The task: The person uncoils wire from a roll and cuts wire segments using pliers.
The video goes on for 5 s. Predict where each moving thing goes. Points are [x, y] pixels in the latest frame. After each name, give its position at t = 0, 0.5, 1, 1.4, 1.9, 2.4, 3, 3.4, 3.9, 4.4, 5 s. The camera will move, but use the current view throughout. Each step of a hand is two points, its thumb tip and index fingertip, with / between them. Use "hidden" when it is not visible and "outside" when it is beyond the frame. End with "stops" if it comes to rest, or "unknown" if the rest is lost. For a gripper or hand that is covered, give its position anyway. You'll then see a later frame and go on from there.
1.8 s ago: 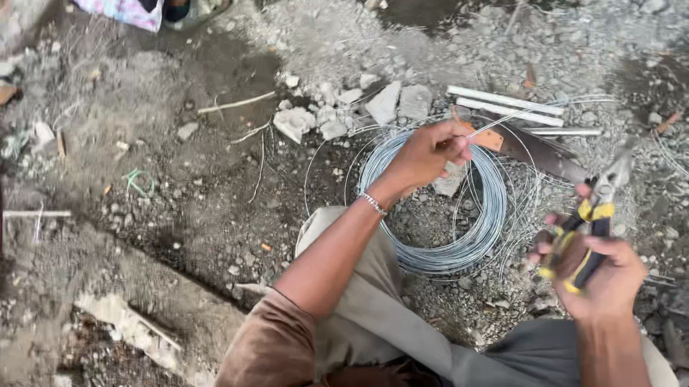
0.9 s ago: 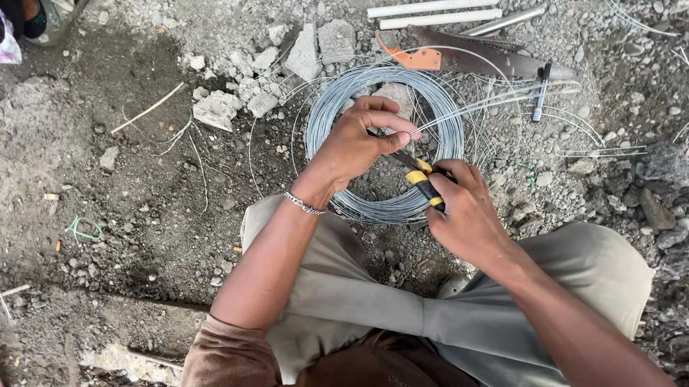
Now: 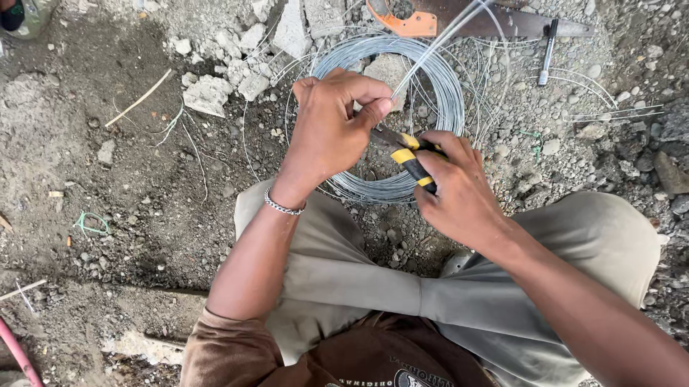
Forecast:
yellow and black long-nose pliers: [405, 151] [405, 153] [405, 152] [407, 122] [406, 104] [431, 108] [437, 136] [527, 28] [432, 144] [432, 150] [539, 65]
thin silver wire strand: [416, 69] [429, 77] [439, 82] [450, 51] [430, 52] [409, 53] [397, 90] [367, 117] [391, 83] [410, 94] [497, 148]
left hand: [391, 106]/[391, 106] [391, 114]/[392, 109] [396, 118]/[397, 115] [387, 96]/[379, 59] [378, 94]/[374, 97] [382, 77]/[389, 79] [385, 90]/[389, 104] [374, 72]/[387, 69] [395, 87]/[396, 72] [420, 101]/[413, 90] [462, 161]/[481, 177]
right hand: [426, 189]/[414, 159] [430, 184]/[417, 164] [429, 180]/[424, 159] [425, 156]/[426, 123] [423, 139]/[421, 99] [428, 141]/[423, 135] [456, 186]/[450, 176] [509, 85]/[501, 78] [404, 176]/[436, 123] [410, 167]/[425, 138] [513, 89]/[507, 59]

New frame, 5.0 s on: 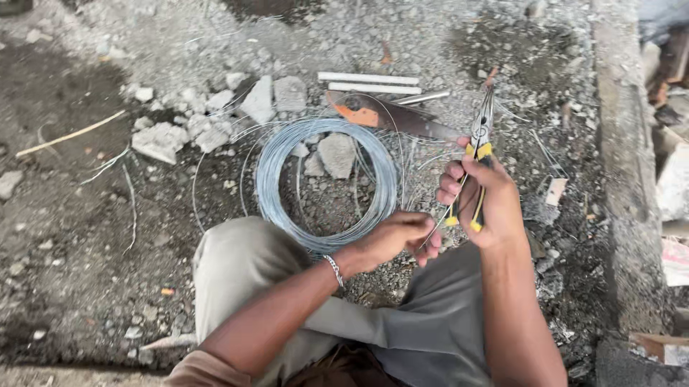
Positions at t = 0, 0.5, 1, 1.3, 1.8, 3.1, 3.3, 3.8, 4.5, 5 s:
yellow and black long-nose pliers: [479, 151] [492, 154] [466, 176] [393, 214] [417, 193] [424, 208] [485, 168] [465, 159] [406, 200] [404, 197]
thin silver wire strand: [452, 204] [441, 182] [448, 181] [315, 187] [360, 195] [396, 137] [392, 135] [399, 141] [391, 156] [405, 163]
left hand: [426, 213]/[438, 228] [425, 215]/[433, 217] [394, 181]/[395, 178] [281, 112]/[284, 124] [299, 115]/[289, 122] [380, 161]/[382, 155] [378, 160]/[380, 154] [381, 166]/[383, 160] [369, 168]/[370, 164] [385, 183]/[383, 182]
right hand: [464, 163]/[458, 145] [476, 150]/[468, 145] [464, 195]/[463, 167] [395, 231]/[383, 208] [405, 221]/[401, 195] [429, 201]/[418, 167] [462, 205]/[460, 173] [434, 219]/[434, 201] [411, 235]/[385, 209] [409, 232]/[400, 226]

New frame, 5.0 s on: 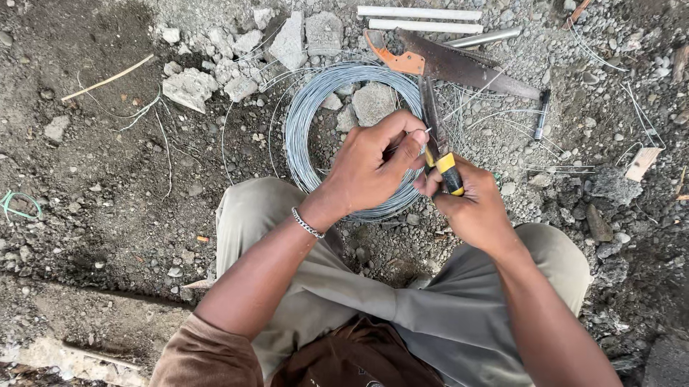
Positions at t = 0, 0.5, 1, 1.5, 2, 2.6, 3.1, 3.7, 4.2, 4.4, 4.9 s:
yellow and black long-nose pliers: [440, 158] [444, 159] [435, 148] [445, 150] [435, 146] [431, 154] [406, 171] [422, 147] [456, 134] [467, 140] [457, 144]
thin silver wire strand: [447, 117] [466, 116] [449, 96] [461, 103] [443, 108] [444, 102] [374, 128] [405, 122] [434, 116] [417, 82] [357, 101]
left hand: [420, 140]/[417, 138] [436, 146]/[433, 142] [421, 132]/[420, 128] [421, 133]/[424, 131] [410, 130]/[417, 135] [409, 127]/[411, 129] [361, 132]/[358, 137] [389, 12]/outside [459, 160]/[497, 120] [431, 116]/[446, 108] [351, 91]/[362, 82]
right hand: [441, 197]/[431, 191] [426, 182]/[426, 185] [419, 179]/[427, 164] [436, 186]/[432, 172] [437, 172]/[438, 154] [432, 185]/[428, 163] [412, 199]/[400, 192] [426, 176]/[419, 171] [451, 183]/[457, 170] [462, 187]/[463, 170] [419, 168]/[453, 119]

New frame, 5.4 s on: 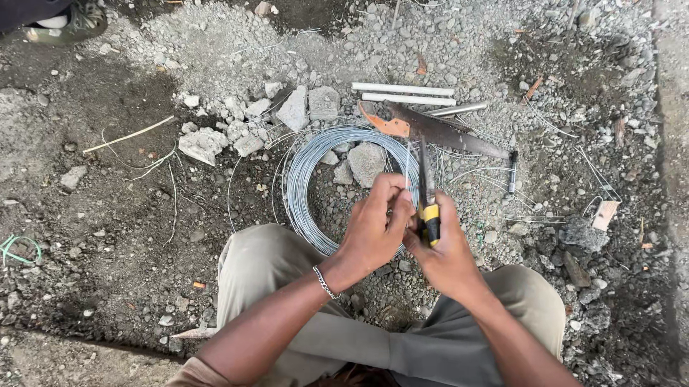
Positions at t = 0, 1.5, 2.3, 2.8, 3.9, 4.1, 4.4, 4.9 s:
yellow and black long-nose pliers: [428, 210] [497, 138] [395, 213] [430, 195] [394, 205] [380, 203] [383, 201] [383, 198]
thin silver wire strand: [407, 175] [467, 202] [306, 179] [359, 201] [358, 135] [365, 144] [381, 156] [384, 155]
left hand: [407, 197]/[403, 185] [434, 243]/[440, 255] [243, 109]/[261, 132] [287, 122]/[278, 119] [348, 165]/[355, 164] [349, 169]/[353, 172] [361, 185]/[358, 189] [363, 187]/[364, 191]
right hand: [405, 236]/[425, 195] [479, 157]/[466, 125] [376, 236]/[378, 197] [409, 210]/[419, 174] [397, 243]/[394, 236] [389, 249]/[371, 222] [389, 240]/[376, 221] [388, 234]/[380, 221]

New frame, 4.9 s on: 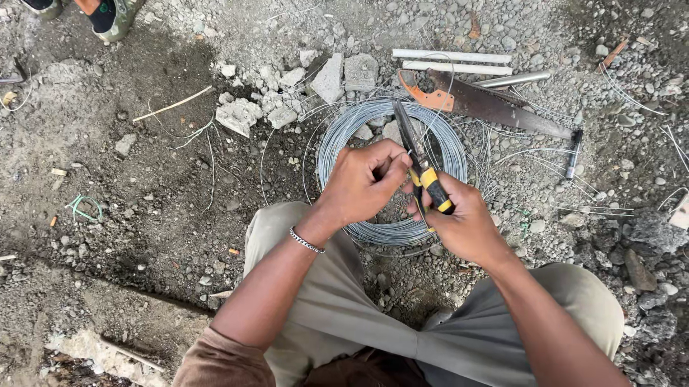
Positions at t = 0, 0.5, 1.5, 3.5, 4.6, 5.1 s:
yellow and black long-nose pliers: [424, 175] [423, 180] [422, 175] [587, 106] [448, 193] [448, 194]
thin silver wire strand: [428, 128] [425, 149] [403, 125] [380, 195] [436, 167] [435, 166]
left hand: [402, 162]/[404, 167] [408, 169]/[409, 171] [394, 142]/[401, 149] unknown
right hand: [427, 214]/[419, 200] [417, 214]/[406, 199] [425, 207]/[427, 201] [554, 153]/[561, 140] [443, 181]/[429, 180] [441, 183]/[427, 175]

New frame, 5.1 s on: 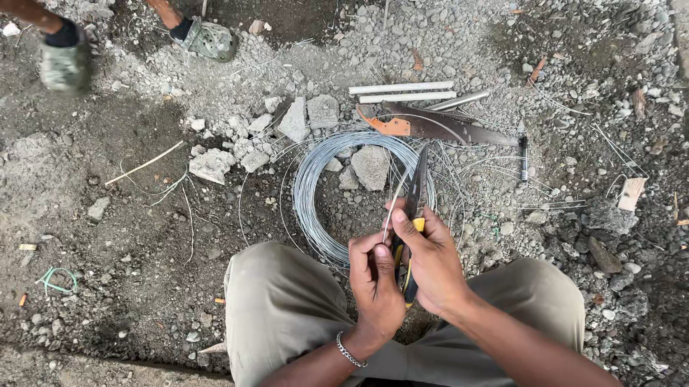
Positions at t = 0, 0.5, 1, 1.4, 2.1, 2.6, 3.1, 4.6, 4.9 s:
yellow and black long-nose pliers: [411, 225] [412, 225] [411, 224] [411, 224] [417, 222] [425, 211] [420, 217] [431, 214] [429, 218]
thin silver wire strand: [395, 200] [396, 201] [395, 200] [396, 199] [395, 199] [398, 194] [401, 199] [411, 199] [409, 202]
left hand: [381, 247]/[387, 238] [382, 247]/[388, 238] [382, 247]/[388, 237] [385, 245]/[389, 236] [397, 241]/[385, 227] [381, 239]/[382, 238] [382, 241]/[385, 235] [393, 239]/[398, 254] [398, 243]/[398, 254]
right hand: [402, 215]/[390, 209] [402, 216]/[390, 208] [401, 216]/[391, 208] [402, 215]/[392, 207] [406, 210]/[400, 209] [416, 203]/[403, 186] [409, 208]/[392, 197] [436, 182]/[418, 183] [430, 187]/[416, 194]

